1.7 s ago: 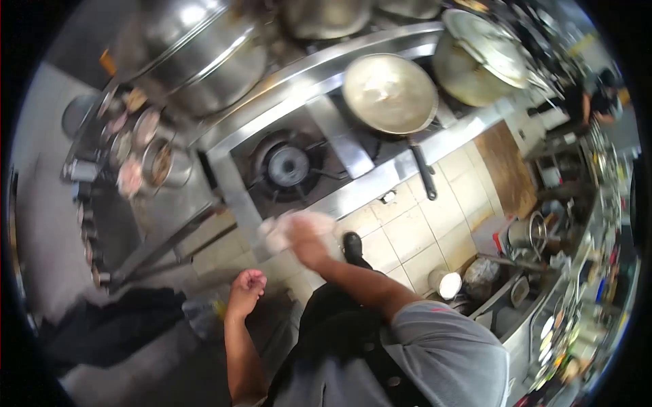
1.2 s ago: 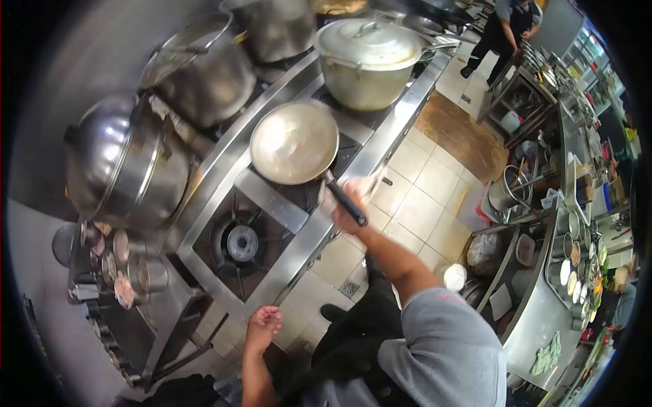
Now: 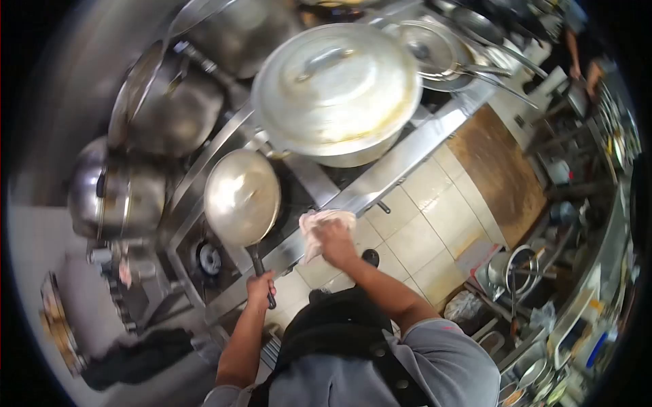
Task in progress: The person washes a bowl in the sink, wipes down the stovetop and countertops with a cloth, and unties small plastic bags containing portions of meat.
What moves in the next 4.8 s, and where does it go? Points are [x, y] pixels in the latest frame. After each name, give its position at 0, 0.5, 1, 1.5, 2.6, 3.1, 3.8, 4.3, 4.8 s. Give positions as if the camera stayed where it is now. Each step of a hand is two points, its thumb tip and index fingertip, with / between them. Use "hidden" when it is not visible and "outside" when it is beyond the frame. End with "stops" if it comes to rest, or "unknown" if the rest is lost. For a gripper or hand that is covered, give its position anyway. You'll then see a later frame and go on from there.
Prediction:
pale pinkish-white cloth: [323, 227] [342, 215] [245, 249] [220, 197] [253, 167] [341, 175] [321, 160] [350, 203] [316, 144]
frying pan with black handle: [242, 198] [160, 258] [166, 285] [171, 293] [175, 290] [184, 261] [191, 266] [179, 263] [188, 269]
left hand: [273, 271]/[270, 276] [198, 324]/[198, 329] [194, 337]/[193, 343] [203, 347]/[202, 352] [203, 350]/[205, 352] [192, 327]/[190, 330] [205, 334]/[209, 333] [195, 329]/[192, 332] [203, 337]/[202, 333]
right hand: [323, 241]/[317, 227] [317, 247]/[316, 225] [240, 285]/[232, 277] [202, 209]/[199, 204] [233, 169]/[236, 167] [322, 200]/[324, 195] [304, 163]/[306, 162] [342, 196]/[346, 190] [285, 156]/[285, 148]

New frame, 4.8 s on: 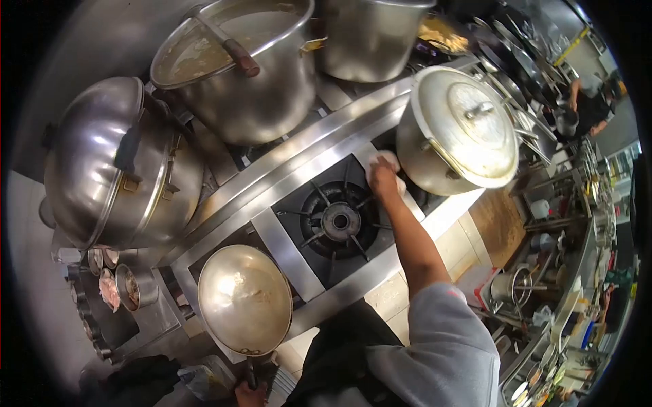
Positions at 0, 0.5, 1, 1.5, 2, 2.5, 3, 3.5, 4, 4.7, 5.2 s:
pale pinkish-white cloth: [385, 168] [282, 194] [319, 141] [330, 144] [217, 197] [134, 320] [147, 320] stops
frying pan with black handle: [244, 300] [216, 304] [218, 314] [257, 298] [306, 248] [314, 227] [314, 227] [314, 227] [314, 227] [314, 227] [332, 232]
left hand: [262, 385]/[252, 379] [266, 389]/[254, 387] [271, 384]/[270, 390] [288, 373]/[284, 378] [321, 327]/[314, 326] [302, 335]/[300, 338] [168, 373]/[170, 369] [92, 306]/[93, 304] [86, 250]/[86, 249] [84, 294]/[85, 296] [94, 332]/[92, 327]
right hand: [374, 175]/[372, 166] [272, 202]/[268, 199] [293, 164]/[286, 148] [316, 146]/[320, 144] [208, 215]/[201, 199] [106, 363]/[97, 353] [182, 359]/[181, 351] [155, 351]/[146, 341] [165, 339]/[167, 331] [307, 330]/[327, 323] [355, 313]/[369, 316]

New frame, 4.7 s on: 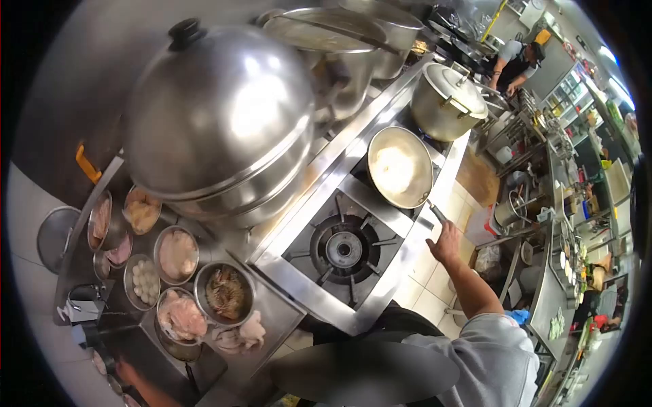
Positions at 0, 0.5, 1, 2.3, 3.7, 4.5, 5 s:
frying pan with black handle: [399, 168] [424, 155] [454, 161] hidden hidden hidden hidden
small clear bag of pale meat: hidden hidden hidden outside outside outside [552, 406]
left hand: [117, 355]/[118, 359] [190, 377]/[182, 372] [410, 283]/[403, 279] [520, 345]/[513, 348] outside outside outside
right hand: [429, 241]/[442, 222] [450, 213]/[455, 217] [477, 252]/[476, 249] [519, 344]/[512, 345] outside unknown

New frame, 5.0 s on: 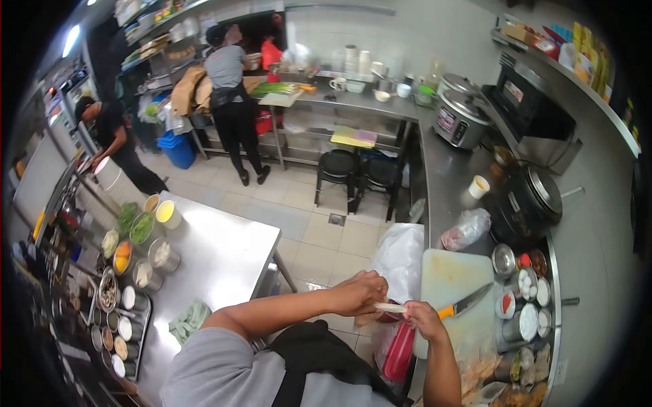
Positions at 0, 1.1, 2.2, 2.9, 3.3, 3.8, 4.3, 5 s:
small clear bag of pale meat: [375, 315] [179, 352] [372, 232] [435, 214] [441, 255] [445, 323] [441, 374] [436, 364]
green cloth: [189, 322] [189, 322] [189, 322] [189, 322] [189, 322] [189, 322] [189, 322] [196, 341]
left hand: [379, 307]/[386, 301] [161, 348]/[165, 346] [367, 234]/[369, 232] [437, 211]/[436, 214] [455, 228]/[465, 229] [475, 270]/[483, 282] [476, 238]/[477, 219] [484, 198]/[485, 199]
right hand: [408, 312]/[407, 318] [188, 323]/[177, 314] [379, 236]/[384, 238] [440, 216]/[442, 210] [463, 209]/[467, 209] [445, 308]/[454, 329] [431, 368]/[438, 387] [207, 321]/[195, 318]

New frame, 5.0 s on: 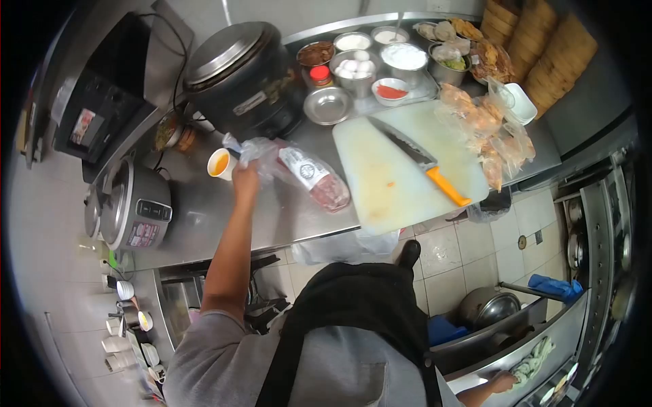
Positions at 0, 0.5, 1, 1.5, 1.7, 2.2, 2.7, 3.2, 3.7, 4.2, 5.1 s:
long plastic package of red meat: [303, 172] [307, 177] [280, 193] [165, 300] [162, 315] [168, 333] [165, 319] [167, 292] [164, 294] [164, 302] [168, 305]
green cloth: [530, 364] [526, 406] [443, 239] [340, 201] [292, 204] [185, 239] [179, 237] [179, 237] [179, 237] [187, 232] [193, 193]
white paper cup of orange liquid: [222, 164] [222, 164] [222, 164] [222, 164] [222, 164] [222, 164] [222, 164] [239, 163] [271, 157] stops
left hand: [256, 161]/[253, 158] [296, 192]/[316, 157] [282, 217]/[270, 191] [175, 308]/[168, 297] [169, 321]/[161, 313] [173, 337]/[164, 328] [171, 326]/[163, 317] [173, 306]/[167, 293] [170, 307]/[165, 295] stops

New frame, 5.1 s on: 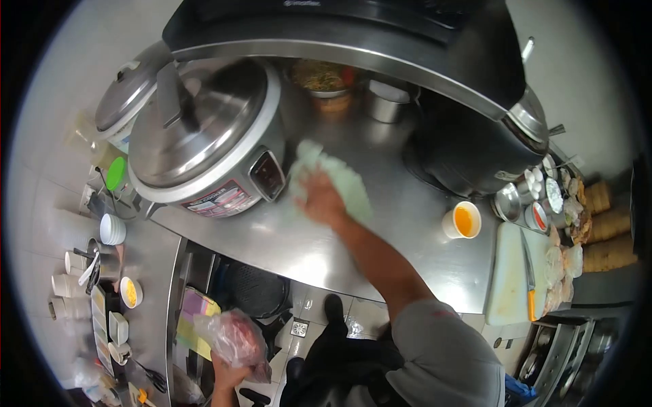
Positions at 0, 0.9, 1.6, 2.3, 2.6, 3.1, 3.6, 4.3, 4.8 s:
small clear bag of pale meat: [550, 305] [550, 305] [553, 298] [532, 290] [463, 252] [490, 247] [483, 248] stops
long plastic package of red meat: [236, 341] [345, 223] [373, 232] stops
green cloth: [329, 184] [430, 263] stops
small clear bag of pale meat: hidden hidden hidden [575, 303] [575, 303] [570, 263] [586, 281] [488, 334] [489, 350]
left hand: [257, 363]/[233, 329] [358, 223]/[334, 203] [551, 309]/[553, 295] [519, 288]/[502, 275] [477, 268]/[478, 251] [515, 276]/[515, 263] [573, 312]/[581, 273] [472, 307]/[476, 305] [483, 326]/[490, 317]
right hand: [303, 192]/[305, 171] [466, 330]/[481, 313] [552, 299]/[557, 289] [550, 304]/[552, 292] [552, 297]/[565, 284] [574, 254]/[577, 249] [594, 274]/[592, 265] [490, 310]/[491, 306] [480, 318]/[485, 309]

